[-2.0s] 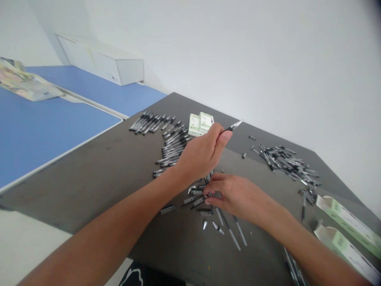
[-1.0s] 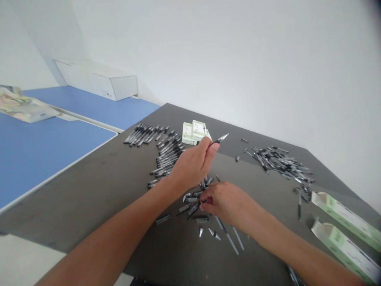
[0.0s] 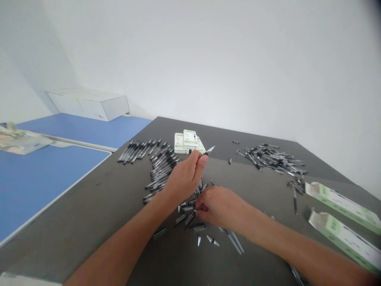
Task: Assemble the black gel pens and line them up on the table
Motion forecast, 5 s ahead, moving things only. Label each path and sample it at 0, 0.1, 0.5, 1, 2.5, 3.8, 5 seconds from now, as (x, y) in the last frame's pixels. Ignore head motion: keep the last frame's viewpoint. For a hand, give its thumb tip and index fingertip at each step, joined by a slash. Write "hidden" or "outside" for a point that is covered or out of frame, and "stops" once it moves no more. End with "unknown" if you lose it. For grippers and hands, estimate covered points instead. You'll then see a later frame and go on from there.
black gel pen: (203, 155) (204, 156) (218, 173) (230, 196) (211, 164) stops
silver cone pen tip: hidden hidden hidden (256, 182) hidden (241, 192) (241, 192)
left hand: (204, 158)/(201, 167) (205, 159)/(202, 169) (220, 175)/(216, 186) (232, 198)/(226, 210) (214, 166)/(209, 177) (213, 163)/(208, 175) (209, 164)/(207, 177)
right hand: (201, 212)/(199, 215) (203, 211)/(202, 214) (247, 170)/(241, 184) (255, 182)/(243, 183) (234, 196)/(235, 195) (280, 234)/(280, 230) (203, 216)/(209, 214)

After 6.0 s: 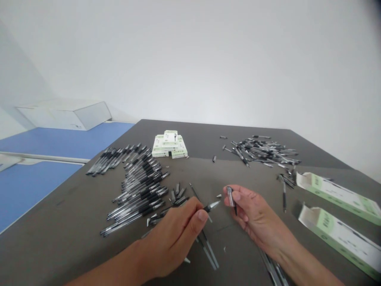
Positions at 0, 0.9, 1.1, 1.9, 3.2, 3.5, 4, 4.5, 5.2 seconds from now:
black gel pen: (204, 211) (207, 222) (208, 221) (209, 214) (117, 236) (116, 230) (118, 231) (132, 220) hidden
clear pen cap with black clip: (232, 199) (233, 200) (229, 205) (221, 205) hidden hidden hidden hidden hidden
left hand: (206, 211)/(202, 229) (212, 224)/(213, 244) (213, 225)/(215, 242) (209, 221)/(212, 230) (123, 240)/(120, 237) (123, 234)/(119, 235) (127, 232)/(127, 231) (142, 226)/(138, 225) (127, 234)/(124, 233)
right hand: (229, 188)/(222, 192) (235, 196)/(223, 191) (233, 202)/(226, 194) (228, 210)/(220, 191) (230, 195)/(223, 177) (228, 197)/(221, 182) (227, 200)/(219, 188) (227, 202)/(219, 191) (221, 204)/(214, 194)

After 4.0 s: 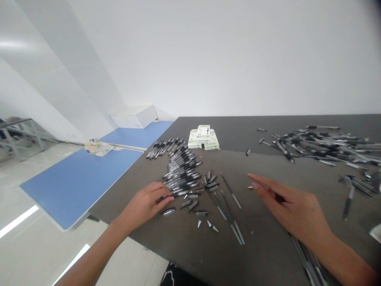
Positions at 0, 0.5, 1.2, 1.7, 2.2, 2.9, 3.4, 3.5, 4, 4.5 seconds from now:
black gel pen: (167, 196) (175, 191) hidden hidden hidden hidden hidden hidden hidden hidden
black ink refill: (230, 190) (230, 190) (230, 190) (230, 190) (233, 189) (272, 175) (279, 206) (265, 213) (239, 221) (228, 211)
clear pen barrel with black grip: hidden hidden hidden hidden hidden (311, 252) (311, 252) (311, 252) (311, 252) (327, 239)
left hand: (172, 198)/(171, 198) (181, 196)/(179, 196) (172, 198)/(170, 198) (182, 168)/(180, 173) (191, 157)/(188, 162) (274, 212)/(264, 211) (283, 233)/(276, 232) (268, 237)/(264, 237) (240, 244)/(237, 247) (227, 231)/(231, 229)
right hand: (257, 188)/(249, 178) (257, 190)/(249, 180) (250, 192)/(244, 183) (232, 191)/(232, 192) (227, 185)/(232, 185) (262, 186)/(272, 189) (299, 213)/(289, 204) (300, 226)/(303, 221) (310, 238)/(301, 224) (322, 228)/(320, 206)

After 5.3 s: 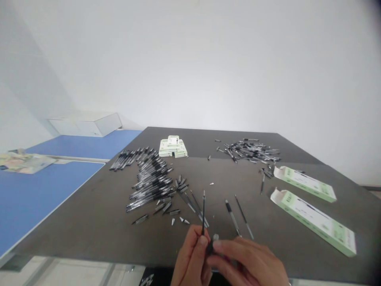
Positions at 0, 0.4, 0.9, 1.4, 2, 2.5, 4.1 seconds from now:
black ink refill: (204, 217) (197, 217) (206, 228) (253, 226) (269, 254) (264, 249) hidden
clear pen barrel with black grip: (212, 245) (196, 245) (200, 263) (210, 283) (212, 285) outside (159, 229)
left hand: (205, 235)/(208, 247) (199, 234)/(199, 247) (203, 248)/(206, 264) (203, 261)/outside (209, 273)/outside (209, 277)/outside (158, 229)/(158, 253)
right hand: (218, 262)/(217, 251) (243, 214)/(243, 213) (235, 217)/(227, 217) (250, 222)/(244, 225) (261, 253)/(254, 252) (255, 247)/(250, 246) (243, 202)/(237, 197)

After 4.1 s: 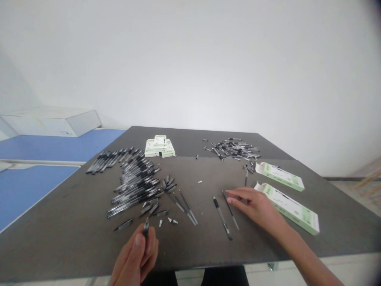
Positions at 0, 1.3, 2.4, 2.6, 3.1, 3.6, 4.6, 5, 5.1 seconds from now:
clear pen barrel with black grip: (145, 232) (173, 162) (191, 187) (192, 187) (193, 188) (194, 189) (191, 189) stops
left hand: (143, 232)/(144, 259) (173, 161)/(170, 179) (189, 186)/(180, 203) (189, 187)/(180, 204) (190, 189)/(180, 203) (192, 190)/(185, 202) (193, 192)/(195, 203) (194, 192)/(197, 204) (194, 191)/(198, 203)
right hand: (229, 198)/(224, 194) (193, 183)/(192, 185) (201, 180)/(199, 180) (201, 179)/(199, 181) (203, 182)/(202, 182) (203, 185)/(204, 185) (196, 180)/(187, 173) (195, 178)/(185, 177) (191, 180)/(187, 183)

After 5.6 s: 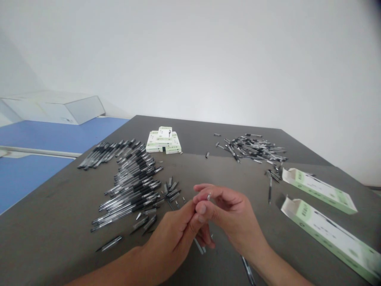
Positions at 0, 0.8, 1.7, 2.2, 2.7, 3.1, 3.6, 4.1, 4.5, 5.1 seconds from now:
silver cone pen tip: (209, 196) (200, 198) (201, 195) (201, 194) (201, 195) (181, 171) (117, 132) (147, 145) (166, 153) (204, 197)
clear pen barrel with black grip: (202, 208) (198, 209) (197, 205) (198, 205) (198, 205) (181, 186) (121, 145) (129, 150) (162, 162) (196, 205)
clear pen cap with black clip: (207, 155) (207, 155) (207, 155) (207, 155) (207, 155) (207, 155) (207, 155) (204, 155) (206, 145) (220, 178)
left hand: (206, 215)/(213, 224) (203, 213)/(211, 221) (202, 210)/(210, 218) (204, 208)/(212, 215) (204, 210)/(214, 215) (187, 186)/(189, 202) (125, 140)/(131, 150) (131, 146)/(141, 154) (161, 163)/(169, 168) (196, 210)/(204, 211)
right hand: (197, 208)/(190, 204) (202, 199)/(188, 194) (200, 199)/(191, 196) (203, 198)/(191, 197) (202, 199)/(189, 201) (231, 167)/(228, 153) (232, 165)/(228, 160) (203, 160)/(202, 155) (204, 149)/(202, 148) (224, 178)/(216, 173)

